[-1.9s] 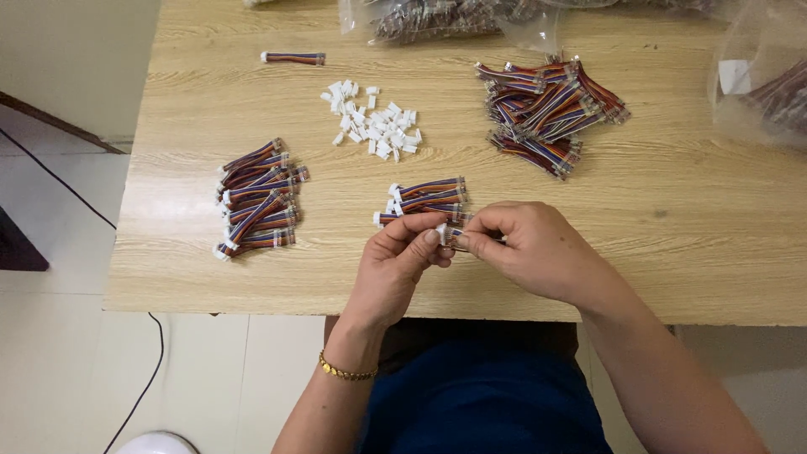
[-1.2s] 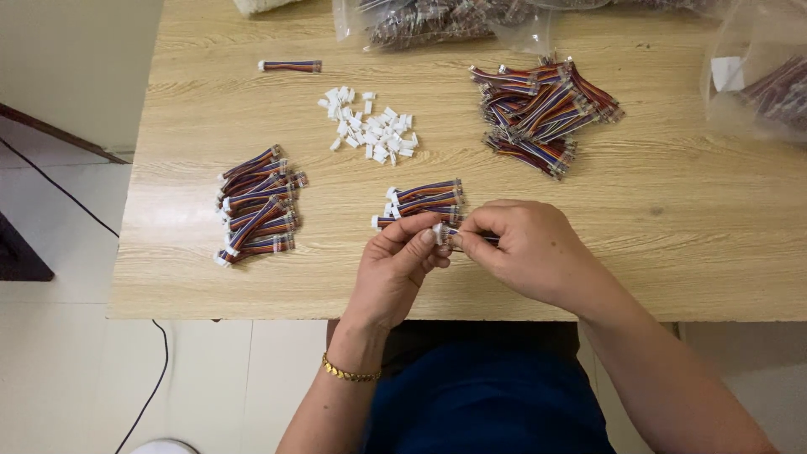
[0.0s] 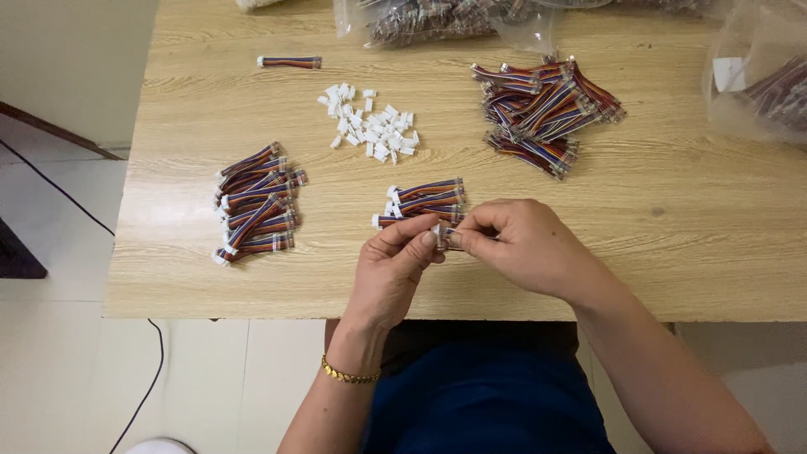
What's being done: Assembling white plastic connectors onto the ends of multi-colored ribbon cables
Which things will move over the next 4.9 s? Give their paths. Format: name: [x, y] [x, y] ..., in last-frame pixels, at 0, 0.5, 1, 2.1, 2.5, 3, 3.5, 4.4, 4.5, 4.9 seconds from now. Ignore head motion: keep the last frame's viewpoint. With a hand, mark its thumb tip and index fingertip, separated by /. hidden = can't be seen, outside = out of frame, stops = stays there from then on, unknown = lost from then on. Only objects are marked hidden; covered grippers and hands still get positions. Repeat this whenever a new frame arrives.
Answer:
left hand: [431, 236]/[434, 217] [434, 232]/[437, 213] [430, 237]/[435, 219] [437, 234]/[437, 213] [436, 233]/[440, 218] [438, 228]/[442, 215] [438, 230]/[442, 216] [448, 235]/[451, 219] [447, 235]/[450, 219] [440, 230]/[444, 218]

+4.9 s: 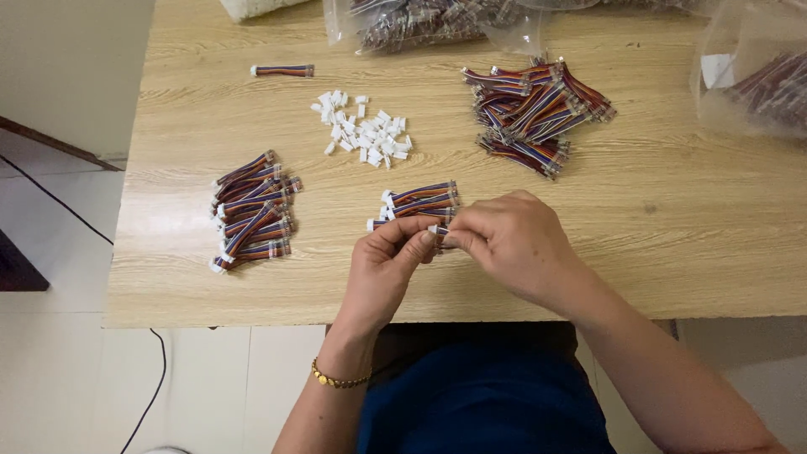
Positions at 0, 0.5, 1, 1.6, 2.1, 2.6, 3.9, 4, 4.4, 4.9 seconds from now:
multi-colored ribbon cable: [445, 232] [445, 233] [448, 240] [449, 201] [454, 206] [449, 205] [454, 201] [454, 203] [456, 212] [456, 219]
white plastic connector: [432, 230] [433, 230] [438, 237] [421, 192] [424, 195] [429, 198] [435, 196] [435, 198] [437, 209] [436, 218]
left hand: [435, 233]/[439, 221] [433, 235]/[439, 221] [438, 240]/[442, 227] [402, 200]/[421, 196] [432, 211]/[439, 215] [429, 212]/[437, 209] [441, 213]/[445, 211] [438, 213]/[445, 211] [411, 206]/[422, 197] [429, 215]/[438, 205]
right hand: [449, 230]/[455, 243] [450, 232]/[456, 239] [450, 236]/[460, 247] [459, 213]/[453, 208] [456, 216]/[450, 203] [460, 215]/[450, 215] [455, 216]/[456, 219] [454, 216]/[454, 219] [456, 220]/[457, 225] [455, 231]/[466, 239]

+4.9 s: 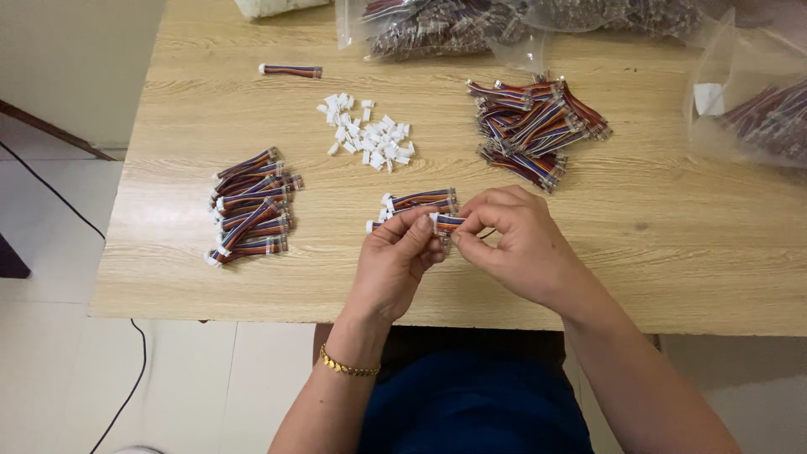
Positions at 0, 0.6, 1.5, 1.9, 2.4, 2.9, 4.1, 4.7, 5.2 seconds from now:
multi-colored ribbon cable: [454, 223] [455, 225] [454, 225] [454, 226] [453, 222] [451, 224] [445, 219] [446, 218] [433, 206]
white plastic connector: [434, 222] [434, 224] [433, 225] [433, 226] [434, 221] [433, 223] [427, 218] [430, 219] [413, 206]
left hand: [428, 219]/[436, 210] [427, 220]/[436, 212] [427, 220]/[438, 214] [427, 222]/[437, 215] [431, 224]/[434, 211] [432, 223]/[434, 211] [422, 222]/[426, 211] [433, 223]/[431, 212] [410, 212]/[409, 200]
right hand: [453, 235]/[463, 244] [457, 235]/[466, 244] [454, 236]/[466, 246] [457, 237]/[468, 247] [455, 230]/[465, 241] [454, 234]/[460, 242] [446, 226]/[452, 227] [449, 226]/[456, 234] [447, 218]/[447, 216]

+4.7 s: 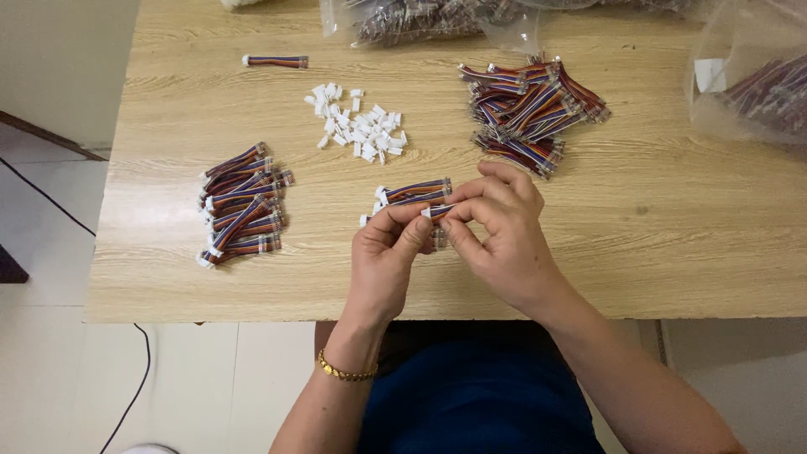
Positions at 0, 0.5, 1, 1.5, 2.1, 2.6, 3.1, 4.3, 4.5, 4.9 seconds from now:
multi-colored ribbon cable: [443, 213] [428, 200] hidden hidden hidden hidden hidden hidden hidden hidden
white plastic connector: [426, 213] [408, 201] hidden hidden hidden hidden hidden hidden hidden hidden
bunch of ribbon cables with white connectors: [411, 199] [411, 199] [418, 214] [406, 214] [238, 172] [237, 157] [234, 138] stops
multi-colored ribbon cable: hidden hidden hidden hidden hidden hidden hidden [499, 31] [485, 62] [469, 209]
left hand: [429, 218]/[427, 206] [405, 207]/[404, 194] [426, 272]/[410, 182] [388, 216]/[392, 200] [245, 197]/[228, 151] [254, 216]/[232, 153] [271, 239]/[250, 185] unknown
right hand: [446, 220]/[453, 229] [443, 213]/[443, 210] [486, 212]/[484, 202] [476, 217]/[474, 211] [476, 218]/[474, 214] [490, 212]/[489, 204] [587, 142]/[584, 127] [520, 47]/[519, 46] [520, 78]/[510, 83] [487, 196]/[476, 190]

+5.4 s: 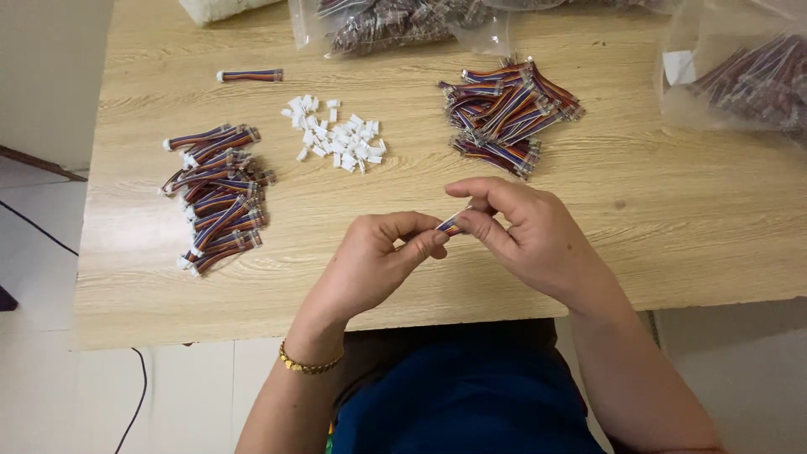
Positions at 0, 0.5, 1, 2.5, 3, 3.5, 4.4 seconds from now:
multi-colored ribbon cable: [450, 226] [453, 225] [465, 230] [444, 241] [442, 243] [445, 238] [438, 225]
left hand: [441, 237]/[450, 234] [441, 232]/[449, 241] [428, 243]/[436, 251] [431, 237]/[436, 233] [429, 235]/[437, 234] [407, 239]/[431, 214] [313, 160]/[300, 149]
right hand: [462, 216]/[451, 189] [462, 222]/[455, 190] [497, 213]/[500, 172] [448, 236]/[457, 247] [444, 238]/[450, 250] [446, 236]/[445, 245] [439, 224]/[437, 234]

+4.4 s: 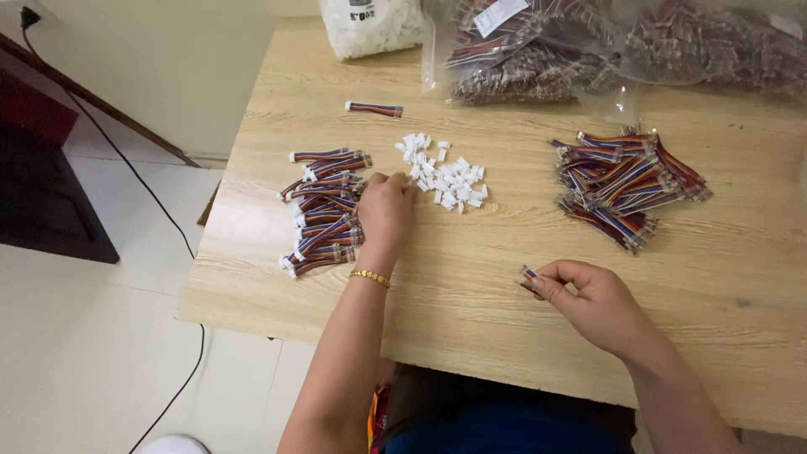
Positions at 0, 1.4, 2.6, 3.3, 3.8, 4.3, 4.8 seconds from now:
multi-colored ribbon cable: [533, 280] [540, 313] [535, 315] stops
left hand: [413, 190]/[403, 178] [508, 297]/[519, 278] [507, 299]/[517, 282] stops
right hand: [536, 280]/[530, 289] [545, 316]/[544, 327] [542, 321]/[541, 329] [543, 317]/[548, 329] stops

